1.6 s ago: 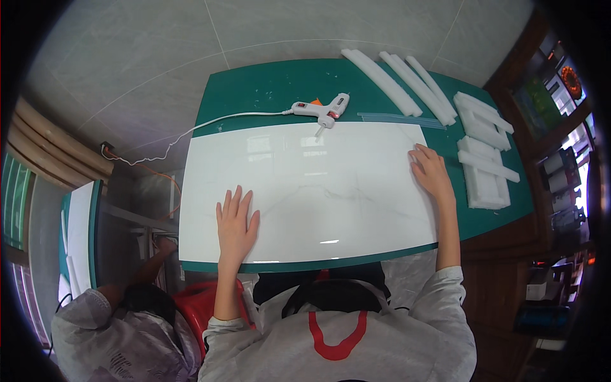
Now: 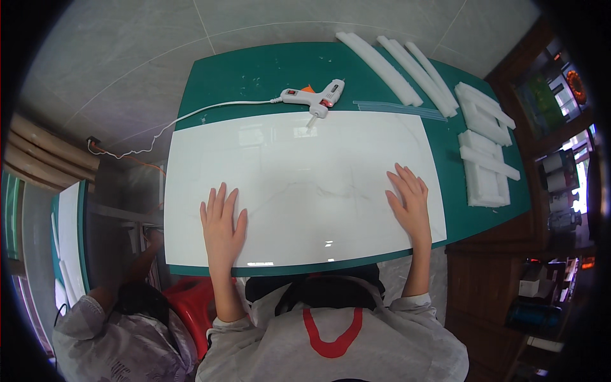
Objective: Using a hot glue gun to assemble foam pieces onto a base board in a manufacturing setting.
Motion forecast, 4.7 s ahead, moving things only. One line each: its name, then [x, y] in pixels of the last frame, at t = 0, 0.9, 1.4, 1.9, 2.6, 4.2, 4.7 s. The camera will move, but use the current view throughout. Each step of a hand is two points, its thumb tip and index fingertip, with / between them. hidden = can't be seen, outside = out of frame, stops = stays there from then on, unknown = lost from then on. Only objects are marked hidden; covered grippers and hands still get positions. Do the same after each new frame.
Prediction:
white foam tray with raised rim: hidden [222, 75] [222, 75] [222, 75] [222, 75] [226, 62] outside

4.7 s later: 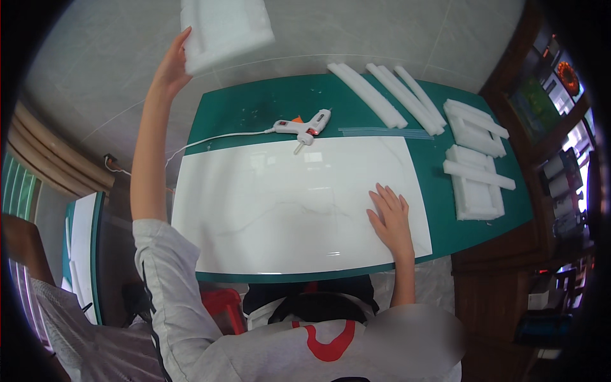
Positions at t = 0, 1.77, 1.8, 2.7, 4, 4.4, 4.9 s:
white foam tray with raised rim: [227, 24] [314, 222] [314, 222] [314, 222] [307, 197] stops
white hot glue gun: [305, 128] [305, 128] [305, 128] [306, 125] [187, 198] [189, 199] [193, 197]
long white foam strip: [377, 92] [376, 88] [376, 89] [506, 138] [383, 167] stops
left hand: [187, 28]/[203, 33] [262, 158]/[269, 152] [262, 154]/[269, 147] [295, 132]/[304, 121] [197, 218]/[202, 204] [199, 216]/[199, 204] [202, 214]/[201, 205]
right hand: [372, 213]/[375, 195] [396, 120]/[394, 111] [397, 120]/[395, 111] [447, 202]/[461, 184] [320, 249]/[322, 238] stops

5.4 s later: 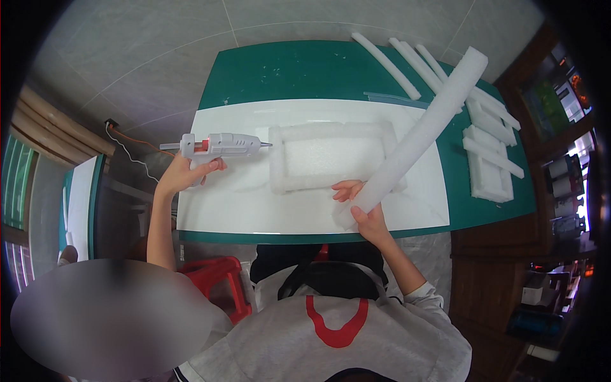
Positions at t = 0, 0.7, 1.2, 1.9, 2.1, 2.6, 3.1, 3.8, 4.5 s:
white foam tray with raised rim: [333, 156] [333, 156] [333, 156] [333, 156] [333, 156] [293, 149] stops
white hot glue gun: [207, 147] [214, 151] [212, 150] [316, 94] [348, 93] [338, 102] [344, 111] [343, 110] [339, 106]
long white foam strip: [428, 131] hidden hidden [490, 167] [471, 160] [430, 146] [433, 153] [444, 158] [441, 156]
left hand: [219, 163]/[221, 156] [219, 170]/[218, 159] [218, 169]/[217, 158] [287, 115]/[285, 105] [310, 110]/[305, 103] [300, 124]/[297, 116] [307, 130]/[306, 123] [306, 130]/[301, 120] [299, 125]/[297, 114]

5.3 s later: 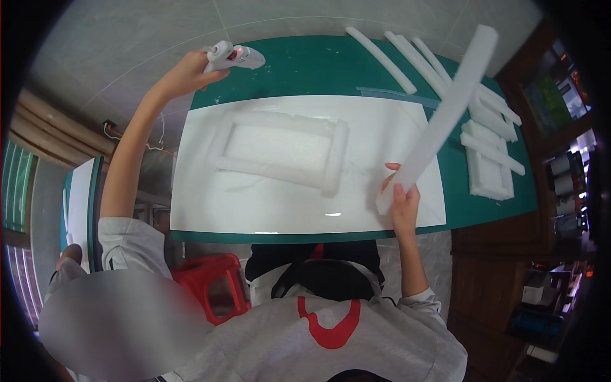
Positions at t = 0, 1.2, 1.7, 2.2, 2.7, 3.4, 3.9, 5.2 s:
white foam tray with raised rim: [280, 149] [280, 149] [280, 149] [288, 148] [298, 149] stops
white hot glue gun: [229, 56] [328, 83] [317, 85] stops
long white foam strip: [448, 117] [463, 118] [384, 77] [302, 86] [295, 124] [291, 138] [296, 139] [299, 141]
left hand: [224, 76]/[224, 67] [310, 94]/[317, 82] [230, 71]/[235, 64] [229, 170]/[233, 166] [199, 142]/[201, 131] [213, 152]/[218, 133] [222, 155]/[229, 142] [245, 177]/[239, 143]
right hand: [392, 180]/[386, 171] [411, 187]/[411, 171] [416, 167]/[416, 144] [383, 140]/[375, 117] [378, 145]/[364, 131] [375, 149]/[360, 136] [372, 149]/[357, 138] [364, 195]/[357, 147]

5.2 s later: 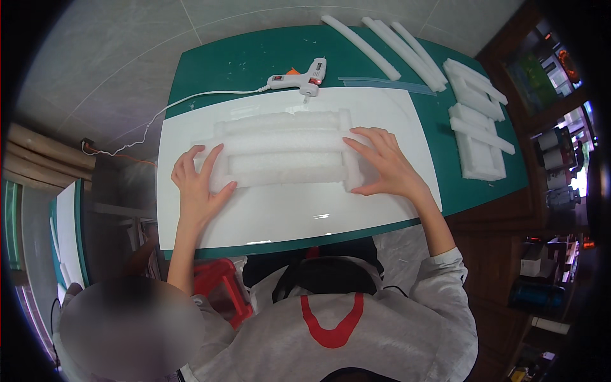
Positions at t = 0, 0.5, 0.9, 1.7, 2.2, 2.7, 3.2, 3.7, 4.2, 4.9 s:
left hand: [231, 186]/[221, 150] [231, 184]/[221, 151] [222, 176]/[213, 146] [195, 149]/[210, 143] [206, 150]/[217, 146] stops
right hand: [358, 191]/[347, 142] [352, 192]/[346, 142] [349, 190]/[352, 141] [363, 143]/[364, 137] [358, 139]/[359, 135] [354, 137]/[365, 135] [353, 139]/[370, 136] [351, 137]/[369, 133] [350, 136]/[366, 133] [351, 136]/[362, 134]

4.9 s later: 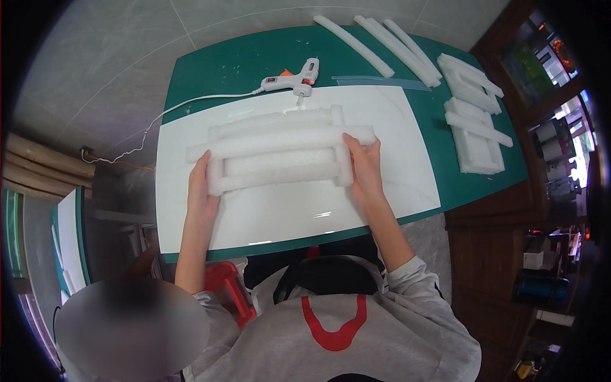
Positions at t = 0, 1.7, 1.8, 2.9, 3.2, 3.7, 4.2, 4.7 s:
left hand: [208, 153]/[217, 149] [284, 167]/[282, 138] [263, 158]/[255, 128] [204, 152]/[213, 149] [204, 153]/[212, 150] [205, 152]/[214, 149] [204, 151]/[211, 142] [207, 152]/[213, 141]
right hand: [346, 134]/[357, 131] [355, 135]/[351, 135] [356, 135]/[352, 134] [346, 130]/[346, 124] [346, 130]/[345, 125] [344, 128]/[347, 125] [344, 128]/[343, 119] [345, 128]/[339, 124]

